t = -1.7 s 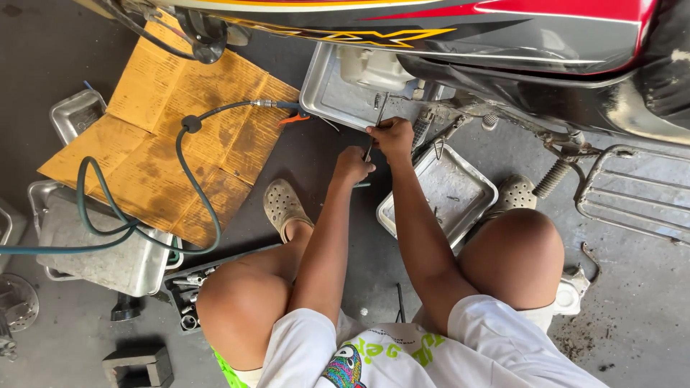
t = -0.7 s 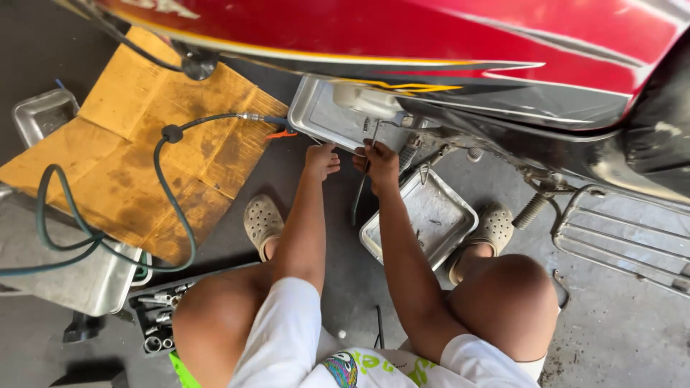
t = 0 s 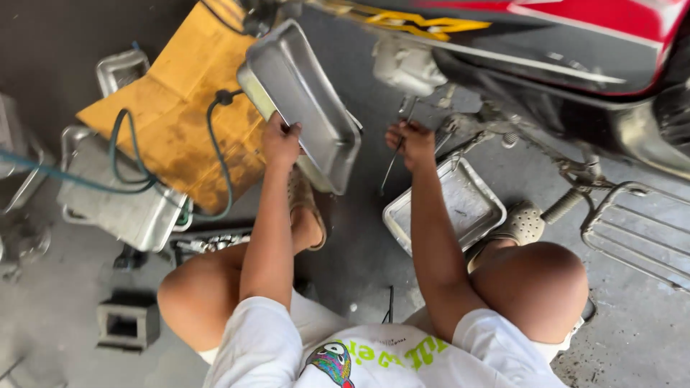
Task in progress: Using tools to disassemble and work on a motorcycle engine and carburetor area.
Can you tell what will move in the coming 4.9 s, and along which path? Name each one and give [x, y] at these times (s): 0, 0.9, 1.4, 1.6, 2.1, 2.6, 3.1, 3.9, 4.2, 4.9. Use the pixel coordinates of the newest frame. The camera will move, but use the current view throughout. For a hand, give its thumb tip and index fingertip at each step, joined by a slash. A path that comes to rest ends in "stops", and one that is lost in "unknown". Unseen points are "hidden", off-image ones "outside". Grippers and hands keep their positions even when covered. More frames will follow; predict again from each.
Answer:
T-handle socket wrench: [396, 149] [387, 185] [390, 147] [385, 132] [412, 133] [407, 123] [430, 136] [405, 133] [395, 128] [368, 172]
large rectangular metal drain tray: [300, 106] [212, 137] [326, 91] [353, 86] [379, 97] stops
left hand: [297, 123]/[292, 122] [238, 176]/[242, 184] [310, 120]/[305, 122] [343, 116]/[336, 114] [375, 142]/[375, 141] [386, 158]/[383, 155] [390, 158]/[390, 159] [396, 149]/[390, 138] [392, 146]/[389, 133] [384, 180]/[387, 176]
right hand: [400, 121]/[399, 122] [398, 129]/[399, 129] [405, 128]/[410, 128] [400, 124]/[413, 126] [405, 128]/[413, 127] [395, 121]/[395, 116] [391, 119]/[401, 114] [403, 105]/[422, 96] [406, 98]/[419, 94] [400, 131]/[408, 132]

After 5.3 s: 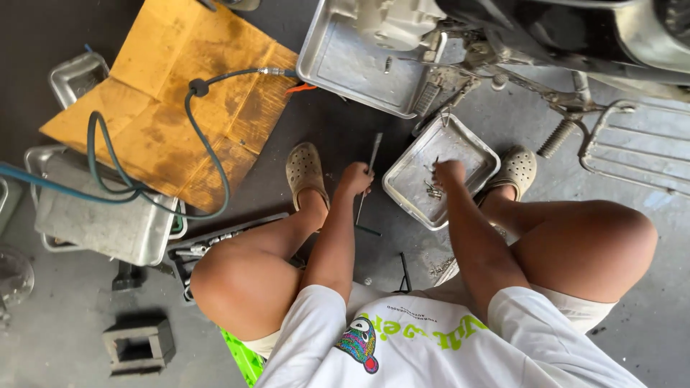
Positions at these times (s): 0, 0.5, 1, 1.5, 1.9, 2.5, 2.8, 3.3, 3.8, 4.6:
T-handle socket wrench: [368, 181] [345, 186] [400, 148] [400, 148] [400, 148] [392, 175] [395, 180] [392, 181] [374, 184] [383, 178]
left hand: [373, 178]/[373, 177] [339, 158]/[331, 153] [346, 120]/[345, 96] [345, 118]/[342, 102] [357, 154]/[346, 143] [360, 221]/[344, 213] [358, 226]/[345, 221] [364, 230]/[356, 232] [364, 224]/[360, 229] [365, 225]/[365, 230]
right hand: [432, 165]/[434, 168] [410, 85]/[404, 86] [425, 29]/[418, 35] [413, 43]/[402, 44] [408, 54]/[400, 50] [414, 54]/[409, 52] [407, 52]/[402, 50] [401, 38]/[412, 30] [424, 36]/[431, 36] [428, 44]/[437, 40]

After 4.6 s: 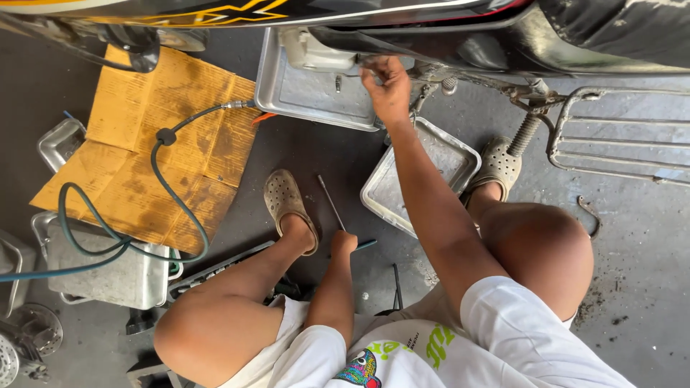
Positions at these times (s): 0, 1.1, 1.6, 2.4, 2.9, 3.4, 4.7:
T-handle socket wrench: [334, 210] [324, 211] [330, 203] [340, 195] [357, 192] [353, 190] [353, 186]
left hand: [352, 240]/[353, 245] [354, 236]/[353, 240] [354, 236]/[347, 236] [351, 238]/[351, 243] [350, 239]/[347, 242] [354, 240]/[346, 241] [350, 227]/[340, 230]
right hand: [361, 69]/[368, 64] [384, 56]/[381, 64] [352, 68]/[358, 64] [358, 74]/[364, 88] [354, 81]/[350, 87] [340, 76]/[336, 83] [365, 78]/[359, 80]

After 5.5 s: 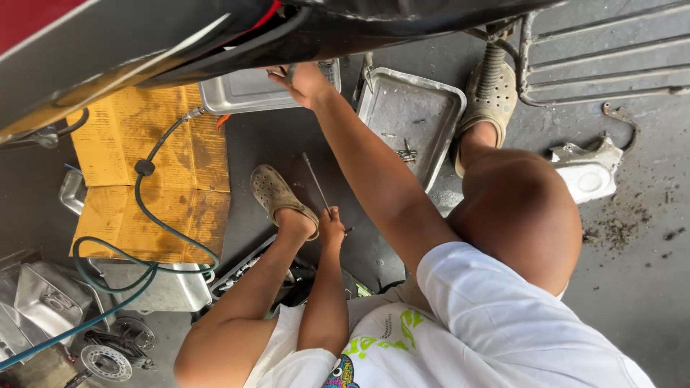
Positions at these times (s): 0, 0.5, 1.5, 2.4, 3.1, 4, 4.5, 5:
T-handle socket wrench: [319, 191] [312, 176] [300, 119] [298, 84] [306, 94] [274, 121] [278, 115] [275, 120]
left hand: [333, 208]/[338, 209] [327, 197]/[330, 195] [315, 143]/[308, 126] [324, 109]/[312, 85] [302, 105]/[321, 106] [307, 138]/[312, 133] [317, 130]/[320, 132] [306, 117]/[310, 116]
right hand: [284, 61]/[273, 44] [269, 47]/[273, 51] [290, 61]/[288, 54] [325, 104]/[347, 138] [331, 133]/[350, 135] [292, 109]/[304, 100] [291, 90]/[301, 80] [282, 87]/[289, 75]

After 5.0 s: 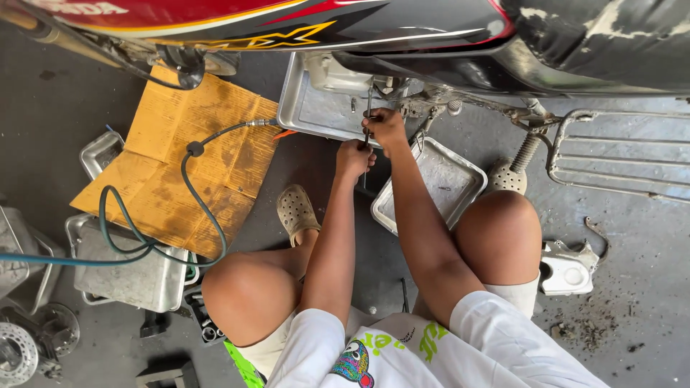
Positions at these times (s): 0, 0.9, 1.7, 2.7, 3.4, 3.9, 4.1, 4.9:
T-handle socket wrench: [367, 135] [365, 135] [369, 133] [370, 164] [359, 223] [350, 218] stops
long black motorcycle side cover: [501, 73] [501, 73] [501, 73] [501, 73] [501, 73] [501, 73] [557, 37] [545, 27]
small metal bolt: hidden hidden hidden [376, 117] [427, 190] hidden hidden hidden
left hand: [370, 149]/[372, 151] [368, 145]/[359, 136] [368, 133]/[372, 133] [378, 168]/[377, 165] [364, 238]/[362, 237] [387, 116]/[388, 130] [397, 34]/[394, 25] [405, 57]/[398, 34]
right hand: [364, 120]/[370, 115] [358, 112]/[366, 110] [368, 105]/[381, 84] [369, 132]/[379, 119] [420, 192]/[433, 194] [445, 79]/[453, 59] [466, 57]/[471, 17] [489, 55]/[500, 52]

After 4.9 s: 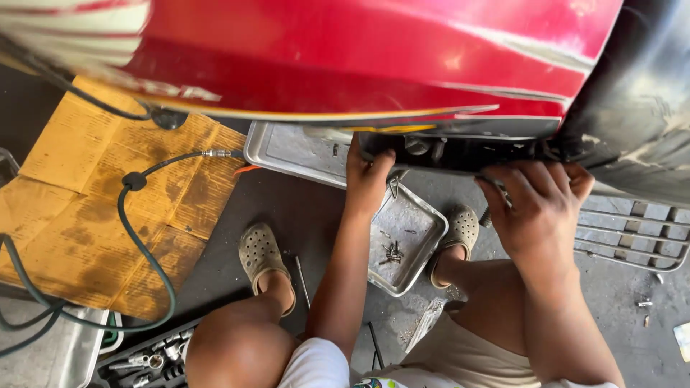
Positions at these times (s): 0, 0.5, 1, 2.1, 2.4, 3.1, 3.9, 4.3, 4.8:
long black motorcycle side cover: [528, 162] [537, 164] [543, 165] [530, 172] [546, 165] [540, 188] [552, 207] [548, 218] [560, 212]
left hand: [389, 150]/[382, 125] [383, 168]/[377, 177] [384, 150]/[381, 154] [405, 161]/[404, 158] [397, 174]/[397, 161] [369, 128]/[376, 128] [385, 136]/[382, 128] [384, 148]/[380, 149] [354, 149]/[358, 134]
right hand: [479, 174]/[490, 175] [498, 185]/[480, 184] [492, 213]/[483, 185] [501, 201]/[484, 175] [498, 193]/[502, 177] outside/[663, 173] outside/[677, 183] outside/[670, 199] [647, 228]/[637, 224]

